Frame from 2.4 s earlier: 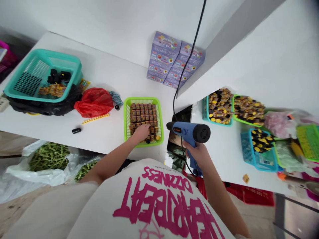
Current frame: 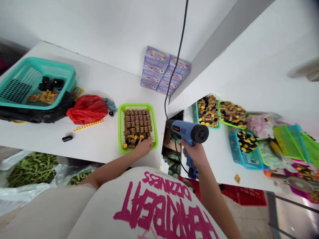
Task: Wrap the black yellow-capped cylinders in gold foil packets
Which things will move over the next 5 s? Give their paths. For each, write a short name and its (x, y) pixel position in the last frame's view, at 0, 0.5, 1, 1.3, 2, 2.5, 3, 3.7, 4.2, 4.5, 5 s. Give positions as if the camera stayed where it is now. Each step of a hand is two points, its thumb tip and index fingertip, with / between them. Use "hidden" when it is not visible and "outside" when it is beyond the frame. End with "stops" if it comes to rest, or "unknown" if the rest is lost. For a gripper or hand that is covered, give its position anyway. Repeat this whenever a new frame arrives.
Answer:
blue heat gun: (186, 131) (163, 130) (160, 128) (160, 123) (143, 121) (144, 123) (176, 125) (152, 122) (163, 127) (183, 126) (167, 125)
left hand: (153, 145)/(154, 141) (136, 140)/(137, 136) (139, 149)/(141, 148) (134, 131)/(132, 125) (118, 153)/(122, 149) (90, 151)/(92, 145) (139, 129)/(137, 125) (125, 149)/(126, 141) (114, 127)/(109, 120) (152, 129)/(149, 123) (139, 145)/(142, 140)
right hand: (181, 140)/(183, 147) (163, 140)/(166, 142) (159, 139)/(161, 140) (158, 133)/(160, 135) (144, 132)/(145, 133) (145, 134)/(147, 135) (173, 134)/(176, 138) (153, 132)/(155, 133) (163, 138)/(165, 140) (177, 135)/(179, 142) (165, 135)/(167, 136)

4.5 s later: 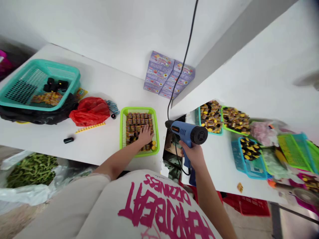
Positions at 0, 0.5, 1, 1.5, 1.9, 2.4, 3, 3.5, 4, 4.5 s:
blue heat gun: (186, 133) (169, 131) (165, 131) (159, 124) (144, 120) (177, 125) (157, 124) (161, 129) (190, 127) (168, 125)
left hand: (153, 134)/(151, 127) (140, 150)/(143, 144) (128, 130)/(128, 125) (134, 149)/(136, 143) (116, 150)/(116, 140) (144, 128)/(142, 123) (132, 154)/(136, 147) (110, 131)/(107, 124) (155, 133)/(154, 126) (137, 145)/(141, 140)
right hand: (180, 142)/(181, 149) (167, 141)/(169, 142) (164, 141)/(166, 143) (157, 134)/(159, 135) (144, 131)/(146, 132) (172, 136)/(175, 139) (157, 134)/(159, 135) (161, 141)/(163, 141) (182, 135)/(185, 140) (166, 136)/(169, 137)

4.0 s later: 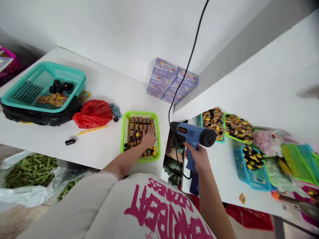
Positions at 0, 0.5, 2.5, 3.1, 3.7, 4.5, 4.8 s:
blue heat gun: (193, 134) (171, 132) (170, 142) (170, 128) (156, 135) (178, 135) (170, 130)
left hand: (157, 138)/(155, 131) (138, 150)/(142, 145) (133, 122)/(132, 117) (144, 148)/(146, 144) (94, 129)/(85, 122) (149, 137)/(149, 136) (133, 146)/(136, 142)
right hand: (185, 143)/(187, 147) (168, 142)/(171, 144) (169, 152)/(171, 156) (167, 138)/(170, 142) (155, 146)/(156, 148) (173, 144)/(175, 149) (168, 140)/(169, 143)

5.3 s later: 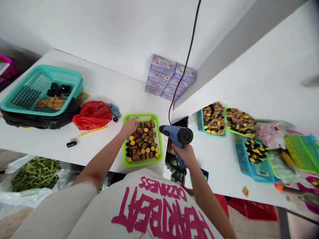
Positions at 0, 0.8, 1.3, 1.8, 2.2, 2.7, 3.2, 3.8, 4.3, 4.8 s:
blue heat gun: (176, 135) (164, 121) (164, 122) (144, 119) (160, 119) (170, 128) (173, 135) (156, 148) (149, 145) (150, 142)
lime green basket of gold-wrapped cylinders: (143, 139) (143, 139) (143, 139) (143, 139) (143, 139) (143, 139) (136, 141) (129, 143) (125, 145) (123, 146)
left hand: (138, 122)/(138, 117) (127, 142)/(130, 135) (115, 129)/(117, 122) (101, 121)/(85, 112) (123, 119)/(120, 115) (131, 139)/(132, 134) unknown
right hand: (173, 144)/(175, 148) (162, 132)/(164, 133) (162, 133)/(164, 133) (143, 129)/(145, 130) (157, 129)/(160, 132) (166, 139)/(168, 142) (171, 146)/(174, 150) (156, 161)/(159, 162) (151, 159)/(155, 160) (152, 156)/(156, 158)

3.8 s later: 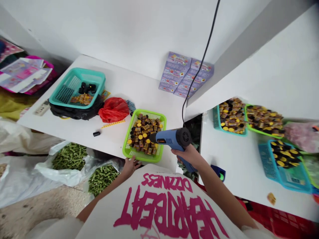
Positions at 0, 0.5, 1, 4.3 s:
blue heat gun: (172, 139) (166, 135) (167, 132) (224, 127)
left hand: (135, 152)/(135, 151) (132, 153)/(131, 151) (127, 151)/(127, 150) (107, 163)/(101, 166)
right hand: (173, 150)/(175, 152) (168, 148)/(171, 150) (169, 145)/(173, 147) (209, 137)/(214, 144)

